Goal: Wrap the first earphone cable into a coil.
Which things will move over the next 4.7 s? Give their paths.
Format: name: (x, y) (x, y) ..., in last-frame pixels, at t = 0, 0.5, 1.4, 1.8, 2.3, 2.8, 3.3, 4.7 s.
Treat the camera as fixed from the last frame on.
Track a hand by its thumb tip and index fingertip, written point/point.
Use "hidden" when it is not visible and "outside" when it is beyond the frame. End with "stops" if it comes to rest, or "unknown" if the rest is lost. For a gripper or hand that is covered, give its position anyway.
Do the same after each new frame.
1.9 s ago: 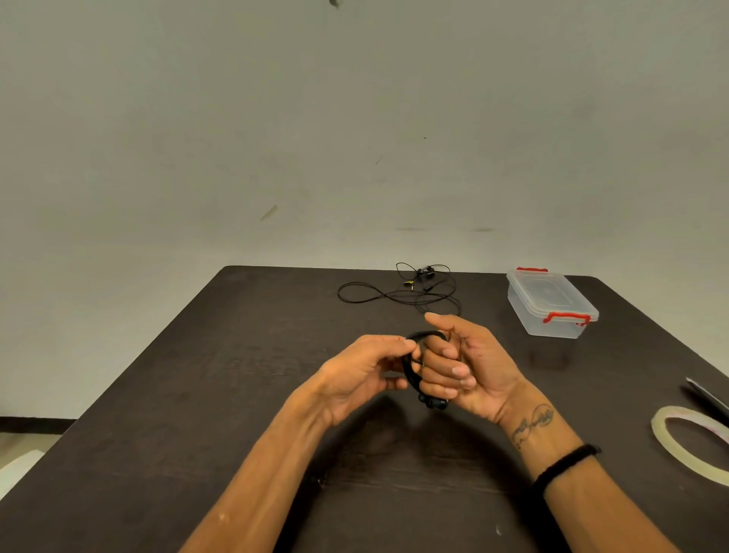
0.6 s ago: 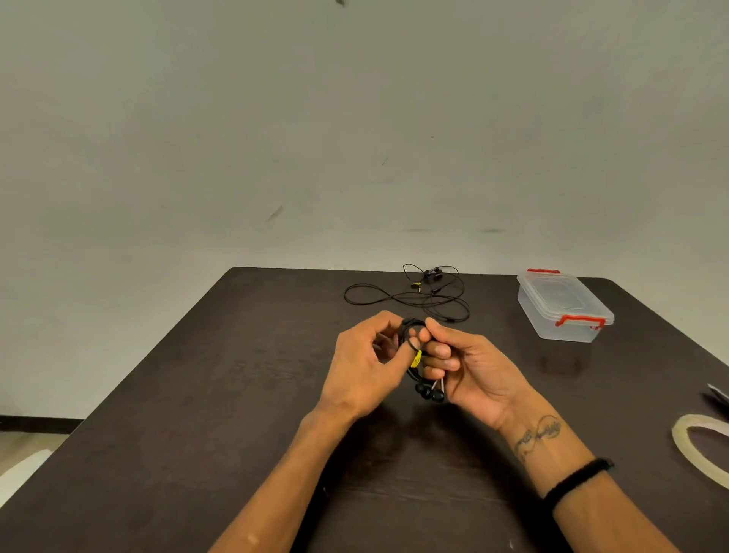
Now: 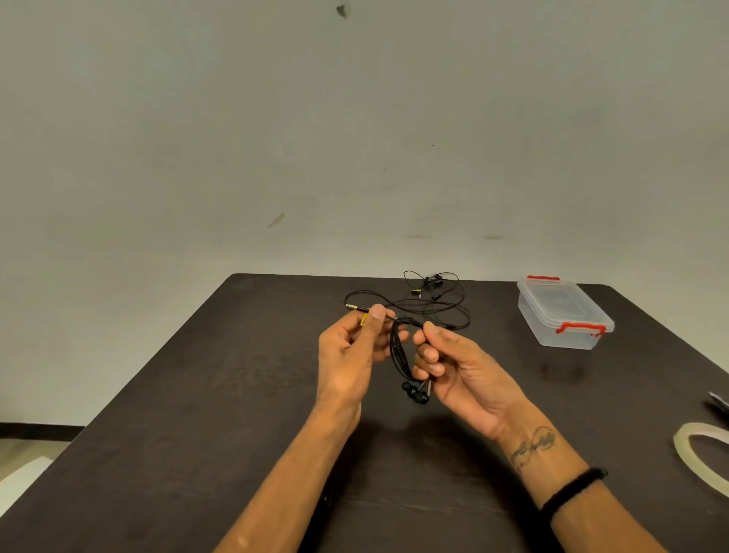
black earphones with yellow tag: (406, 357) (397, 367) (402, 358) (406, 359) (400, 361) (381, 339) (388, 346) (395, 344)
left hand: (378, 310)/(391, 320) (386, 323)/(391, 333) (387, 325)/(400, 329) (404, 350)/(415, 345) (400, 334)/(397, 323) (372, 312)/(368, 307) (388, 315)/(383, 310) (389, 314)/(383, 305)
right hand: (423, 328)/(411, 339) (407, 349)/(401, 327) (417, 337)/(418, 317) (417, 341)/(419, 321) (413, 348)/(412, 334) (410, 349)/(417, 342) (407, 333)/(401, 337) (409, 358)/(393, 345)

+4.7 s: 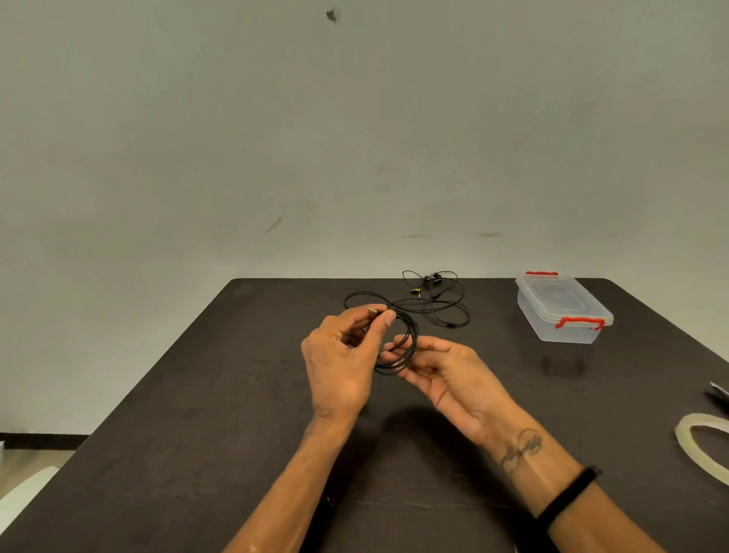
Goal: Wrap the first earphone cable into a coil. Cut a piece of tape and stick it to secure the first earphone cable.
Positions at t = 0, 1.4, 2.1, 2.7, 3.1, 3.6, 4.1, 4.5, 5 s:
black earphones with yellow tag: (394, 343) (380, 346) (361, 410) (380, 419) stops
roll of clear tape: (711, 448) (711, 448) (711, 448) (711, 448) (711, 448) (723, 451) outside (708, 458) (708, 458)
black scissors: (721, 392) (721, 392) (721, 392) (721, 392) (721, 392) (721, 392) (721, 392) (721, 392) outside
left hand: (387, 314)/(381, 305) (360, 312)/(359, 315) (337, 371)/(339, 378) (552, 445)/(550, 451) (714, 493)/(643, 415) (697, 453)/(683, 445) (659, 440)/(653, 446) (637, 457)/(629, 458) (636, 459)/(627, 458)
right hand: (409, 357)/(392, 344) (401, 352)/(402, 347) (387, 365)/(395, 383) (543, 419)/(527, 424) outside outside/(728, 475) (722, 468)/outside outside outside

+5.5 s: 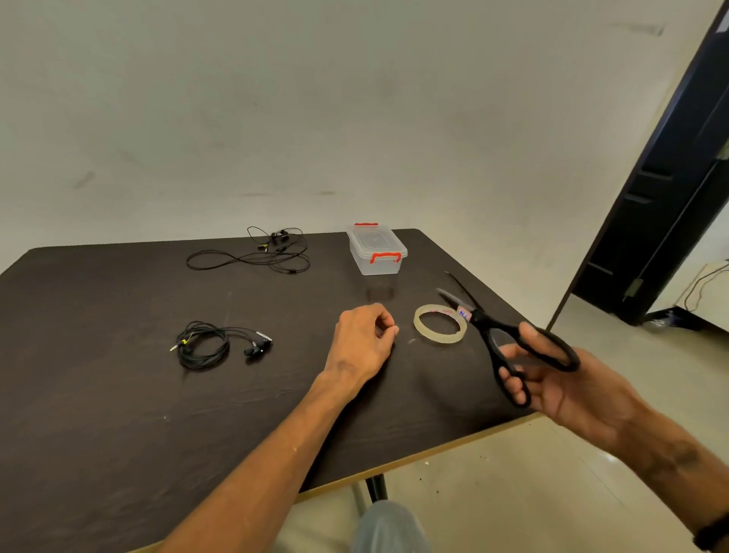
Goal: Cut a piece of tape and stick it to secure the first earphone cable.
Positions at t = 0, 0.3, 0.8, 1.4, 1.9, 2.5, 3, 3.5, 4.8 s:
black earphones with yellow tag: (210, 345) (210, 345) (210, 345) (210, 345) (210, 345) (210, 345) (210, 345) (210, 345) (196, 317)
black scissors: (499, 335) (450, 359) (432, 352) (449, 380) (478, 367) (471, 363) (410, 362) stops
small piece of clear tape: hidden (391, 339) (388, 335) (375, 297) hidden hidden (280, 275) (218, 280) (216, 298)
left hand: (396, 328)/(393, 327) (380, 326)/(378, 327) (378, 328)/(377, 330) (384, 304)/(368, 301) (419, 307)/(405, 292) (396, 273)/(391, 272) (265, 287)/(280, 283) (185, 269)/(181, 271) (191, 304)/(192, 293)
right hand: (514, 337)/(495, 362) (469, 335)/(460, 384) (442, 334)/(438, 369) (457, 407)/(467, 392) (496, 398)/(484, 369) (493, 368)/(478, 361) (283, 288)/(295, 253) (224, 275)/(237, 255) (213, 312)/(239, 255)

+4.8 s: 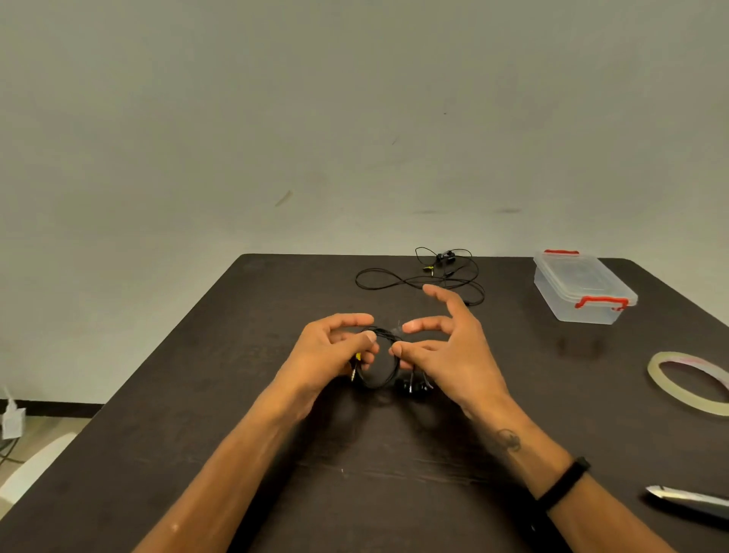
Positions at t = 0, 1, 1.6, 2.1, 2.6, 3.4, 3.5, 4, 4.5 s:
left hand: (372, 337)/(371, 323) (379, 335)/(383, 331) (380, 336)/(386, 333) (377, 332)/(387, 327) (377, 330)/(385, 326) (376, 325)/(382, 324) (376, 325)/(381, 324) (373, 322)/(378, 320) (382, 325)/(388, 322)
right hand: (392, 351)/(424, 287) (395, 337)/(401, 288) (390, 346)/(399, 293) (396, 336)/(399, 328) (386, 339)/(384, 345) (390, 356)/(393, 356) (394, 353)/(390, 340) (391, 334)/(390, 321) (401, 329)/(390, 331)

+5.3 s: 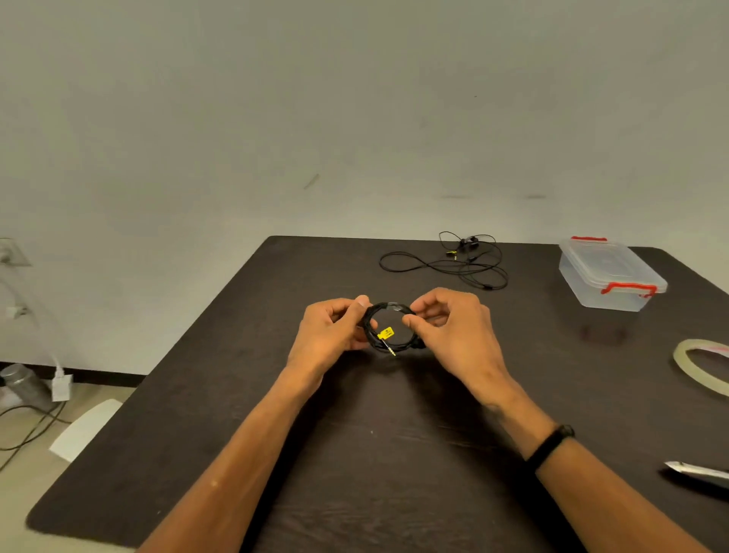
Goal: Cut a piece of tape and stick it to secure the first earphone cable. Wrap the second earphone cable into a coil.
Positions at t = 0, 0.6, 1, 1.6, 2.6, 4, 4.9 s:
black earphones with yellow tag: (390, 327) (297, 343) stops
black earphones with yellow tag: (453, 261) (453, 261) (453, 261) (453, 261) (442, 285) (461, 277) (473, 281)
small piece of clear tape: (395, 307) (289, 330) stops
left hand: (364, 299)/(373, 315) (262, 313)/(262, 329) (401, 338)/(384, 354) (449, 302)/(442, 308) (382, 268)/(383, 261) (436, 288)/(451, 263) (472, 289)/(480, 268)
right hand: (405, 319)/(412, 313) (313, 298)/(317, 315) (413, 309)/(414, 326) (477, 290)/(496, 273) (487, 279)/(489, 283) (474, 281)/(475, 277) (484, 284)/(485, 290)

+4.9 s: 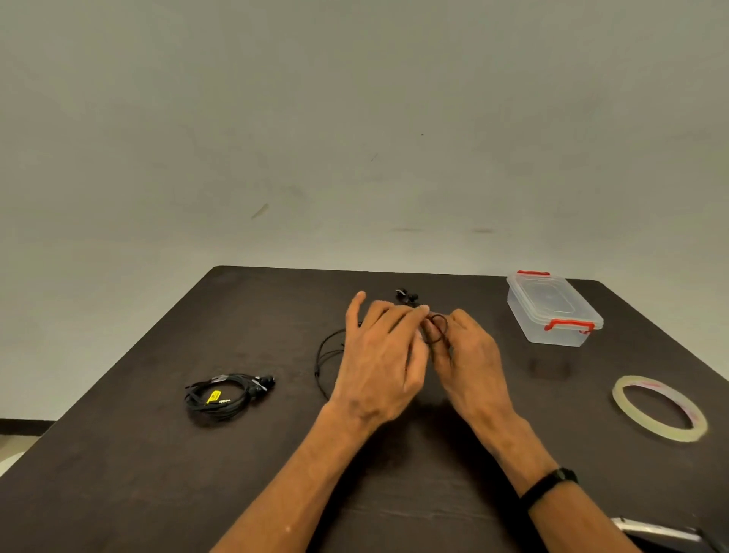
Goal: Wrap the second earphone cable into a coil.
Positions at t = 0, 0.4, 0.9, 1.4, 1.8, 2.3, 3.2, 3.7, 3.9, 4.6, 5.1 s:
black earphones with yellow tag: (421, 320) (406, 315) (422, 333) (378, 329) (395, 326) (400, 326) (413, 326) (412, 323) (412, 325) (407, 327) (414, 325)
left hand: (416, 333)/(425, 310) (396, 305)/(399, 305) (412, 330)/(427, 299) (348, 288)/(348, 286) (409, 312)/(407, 344) (399, 321)/(393, 345) (413, 322)/(399, 348) (406, 315)/(396, 337) (410, 316)/(399, 340) (405, 327)/(392, 345) (399, 327)/(391, 345)
right hand: (431, 325)/(431, 332) (423, 326)/(423, 314) (427, 322)/(424, 319) (445, 314)/(443, 312) (426, 324)/(425, 324) (416, 339)/(416, 306) (426, 329)/(414, 327) (411, 341)/(398, 315) (416, 335)/(406, 338) (411, 339)/(400, 324) (454, 319)/(455, 294)

